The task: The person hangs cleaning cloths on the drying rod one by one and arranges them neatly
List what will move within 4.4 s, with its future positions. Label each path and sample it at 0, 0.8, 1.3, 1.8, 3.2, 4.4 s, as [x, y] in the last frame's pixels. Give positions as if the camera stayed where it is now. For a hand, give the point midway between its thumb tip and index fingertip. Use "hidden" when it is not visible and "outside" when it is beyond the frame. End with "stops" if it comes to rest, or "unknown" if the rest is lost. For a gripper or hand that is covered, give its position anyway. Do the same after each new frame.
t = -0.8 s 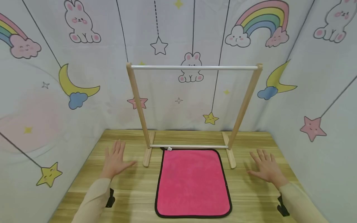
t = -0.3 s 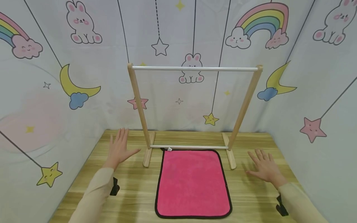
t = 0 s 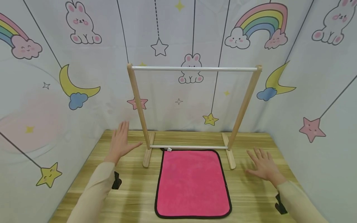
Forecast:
left hand: [133, 131] [138, 111] [139, 107] stops
right hand: [242, 159] [239, 160] [234, 161] [217, 160] [186, 160] [185, 157]

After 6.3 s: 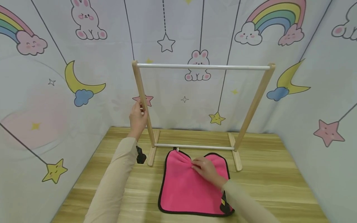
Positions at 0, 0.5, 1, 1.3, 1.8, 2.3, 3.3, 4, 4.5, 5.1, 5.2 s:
pink cleaning cloth with black trim: [194, 183] [196, 170] [196, 143] [196, 138] [198, 124] [199, 114] [200, 87] [203, 79] stops
right hand: [187, 163] [189, 152] [191, 136] [191, 128] [193, 113] [194, 100] [197, 66] [200, 54] [200, 63] [196, 64] [196, 64]

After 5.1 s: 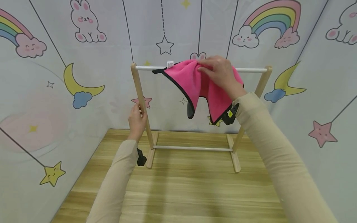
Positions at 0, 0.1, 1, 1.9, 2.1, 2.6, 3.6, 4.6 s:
left hand: [142, 107] [142, 107] [142, 107] [141, 107] [154, 101] [174, 100] [159, 85] [155, 84]
right hand: [194, 66] [194, 66] [199, 57] [198, 68] [197, 69] [201, 69] [214, 59] [228, 68]

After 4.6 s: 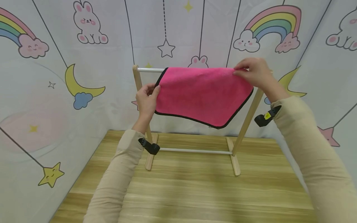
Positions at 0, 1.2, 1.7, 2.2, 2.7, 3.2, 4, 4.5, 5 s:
left hand: [156, 86] [158, 83] [159, 83] [161, 81] [162, 99] [163, 92] [161, 94] stops
right hand: [229, 71] [244, 85] [239, 91] [244, 76] [238, 101] [246, 90] [245, 91] [243, 95] [243, 98]

